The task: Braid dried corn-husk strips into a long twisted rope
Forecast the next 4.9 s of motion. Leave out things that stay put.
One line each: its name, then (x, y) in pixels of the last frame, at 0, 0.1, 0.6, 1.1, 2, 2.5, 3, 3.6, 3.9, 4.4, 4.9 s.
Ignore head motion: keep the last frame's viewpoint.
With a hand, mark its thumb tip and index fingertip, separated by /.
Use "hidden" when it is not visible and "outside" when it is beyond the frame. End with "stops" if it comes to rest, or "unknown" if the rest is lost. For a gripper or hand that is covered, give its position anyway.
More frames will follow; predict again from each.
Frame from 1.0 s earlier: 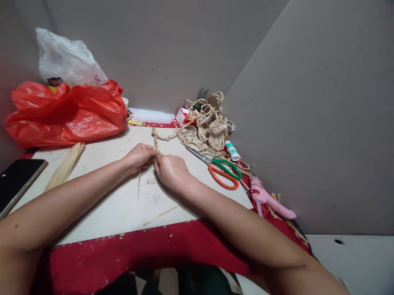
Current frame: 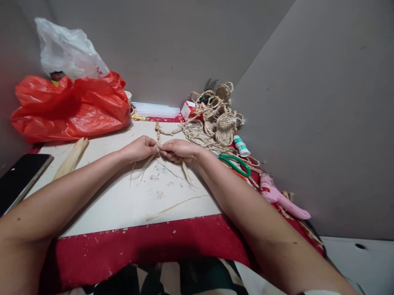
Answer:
thin corn-husk sliver: (169, 208) (169, 208) (169, 208) (169, 208) (169, 208) (169, 208) (159, 215) (176, 153) (176, 167) (175, 152) (172, 154)
left hand: (161, 152)/(159, 156) (160, 152)/(158, 156) (160, 159)/(164, 160) (156, 147)/(158, 148) (162, 150)/(158, 154) stops
right hand: (157, 148)/(167, 154) (157, 148)/(165, 153) (157, 151)/(164, 156) (159, 150)/(160, 152) (168, 152)/(168, 160) (164, 173)/(169, 182) (168, 211)/(170, 216) (172, 149)/(174, 151) (166, 152)/(169, 156) (170, 141)/(170, 148) (163, 141)/(165, 147)

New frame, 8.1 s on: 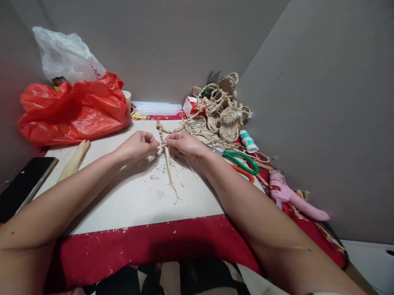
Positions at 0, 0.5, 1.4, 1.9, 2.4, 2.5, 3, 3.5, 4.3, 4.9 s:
left hand: (160, 149)/(157, 149) (159, 148)/(158, 147) (156, 148)/(155, 150) (157, 148)/(156, 149) (158, 156)/(159, 151) (159, 157)/(160, 149) (169, 158)/(168, 159) (162, 149)/(164, 153) (164, 146)/(163, 152) (164, 146)/(160, 152)
right hand: (163, 143)/(166, 147) (162, 142)/(166, 146) (159, 144)/(162, 146) (158, 145)/(160, 148) (158, 147)/(163, 147) (158, 148)/(160, 148) (163, 146)/(161, 143) (164, 148)/(164, 138) (164, 144)/(160, 137) (168, 148)/(168, 149)

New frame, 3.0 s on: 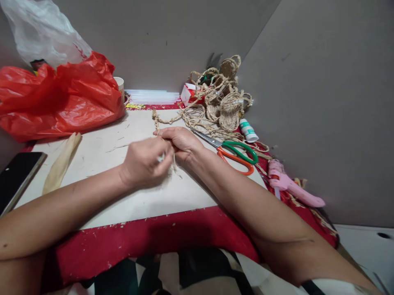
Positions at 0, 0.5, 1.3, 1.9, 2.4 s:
left hand: (166, 150)/(164, 151) (158, 140)/(160, 145) (160, 137)/(160, 144) (161, 137)/(156, 143) (160, 143)/(159, 148)
right hand: (159, 137)/(157, 134) (161, 139)/(161, 129) (161, 135)/(156, 128) (164, 139)/(164, 140) (158, 143)/(163, 149)

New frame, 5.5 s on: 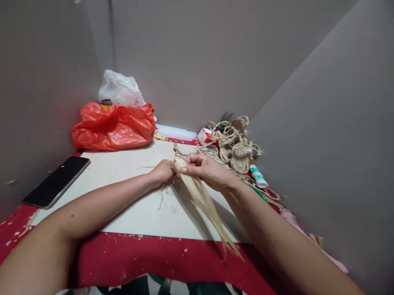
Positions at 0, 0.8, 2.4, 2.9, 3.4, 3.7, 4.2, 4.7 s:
wide dried corn husk: (202, 197) (178, 205) (172, 210) (204, 203) (107, 159) stops
long narrow corn-husk strip: hidden hidden hidden hidden (185, 175) (202, 203) (198, 209) (185, 205)
right hand: (180, 172)/(187, 169) (178, 179)/(184, 184) unknown

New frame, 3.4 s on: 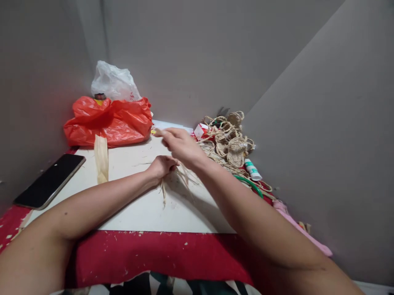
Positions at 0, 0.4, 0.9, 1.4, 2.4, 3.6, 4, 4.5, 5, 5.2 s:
long narrow corn-husk strip: (183, 170) (200, 198) (197, 203) (183, 200) (166, 194) (167, 202) (161, 195) (155, 196) (167, 200) (165, 200)
right hand: (157, 132)/(155, 142) (186, 160)/(188, 163) unknown

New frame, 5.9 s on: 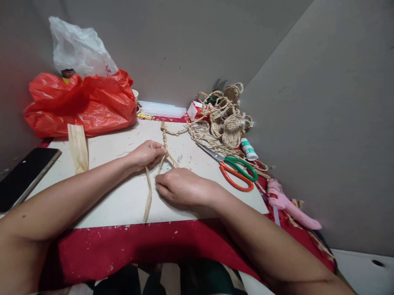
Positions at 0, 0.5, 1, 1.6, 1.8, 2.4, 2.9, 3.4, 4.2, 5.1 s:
long narrow corn-husk strip: (149, 191) (143, 188) (131, 191) (158, 201) (167, 201) (182, 194) (194, 197) (193, 197) (196, 192) hidden
left hand: (169, 152)/(166, 156) (170, 151)/(164, 157) (164, 155)/(163, 160) (167, 166)/(169, 163) (159, 148)/(160, 152) (162, 153)/(162, 160) (165, 156)/(161, 160) (162, 155)/(160, 160) (169, 154)/(159, 157) (169, 154)/(159, 159)
right hand: (159, 186)/(165, 192) (162, 150)/(171, 160) (164, 152)/(167, 158) (162, 157)/(169, 158) (163, 155)/(164, 157) (164, 156)/(163, 161) (164, 157)/(165, 165) (168, 155)/(170, 163) (167, 143)/(170, 152) (162, 154)/(172, 160)

